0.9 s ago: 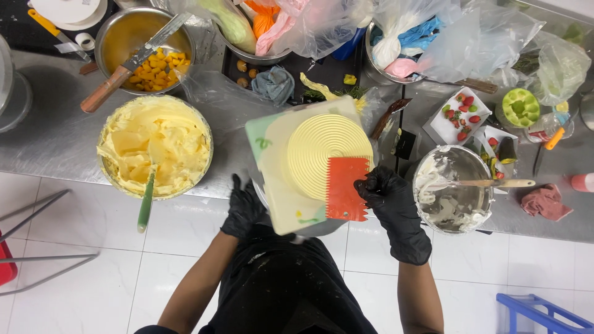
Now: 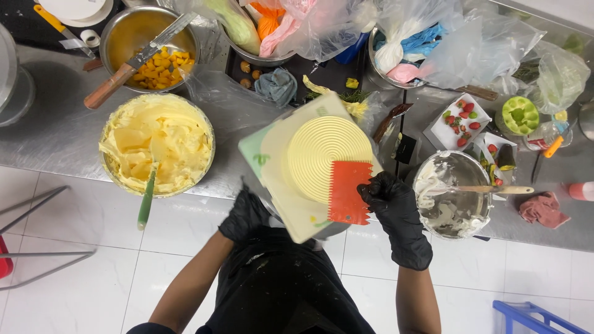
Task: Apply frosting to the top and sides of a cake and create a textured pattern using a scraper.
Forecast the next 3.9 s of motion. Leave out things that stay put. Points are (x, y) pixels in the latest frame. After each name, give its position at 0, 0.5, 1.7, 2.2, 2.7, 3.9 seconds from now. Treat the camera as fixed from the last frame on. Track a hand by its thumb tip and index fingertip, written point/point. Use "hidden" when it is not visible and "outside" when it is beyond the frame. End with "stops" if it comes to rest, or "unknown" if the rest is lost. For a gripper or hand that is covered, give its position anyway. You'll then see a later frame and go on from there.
red toothed cake scraper: (350, 192) (352, 193) (403, 201) (363, 181) (353, 193) (353, 195)
yellow frosted cake on square board: (323, 161) (323, 166) (324, 158) (317, 149) (316, 152) (317, 156)
metal cake turntable: (304, 184) (304, 181) (305, 175) stops
left hand: (232, 169)/(267, 165) (224, 173)/(253, 160) (229, 168)/(247, 174) (252, 179)/(270, 173) (265, 187)/(271, 173) (287, 200)/(282, 178)
right hand: (363, 189)/(375, 195) (364, 189)/(377, 195) (407, 215)/(407, 212) (357, 198)/(361, 199) (345, 210)/(349, 208) (344, 214)/(347, 214)

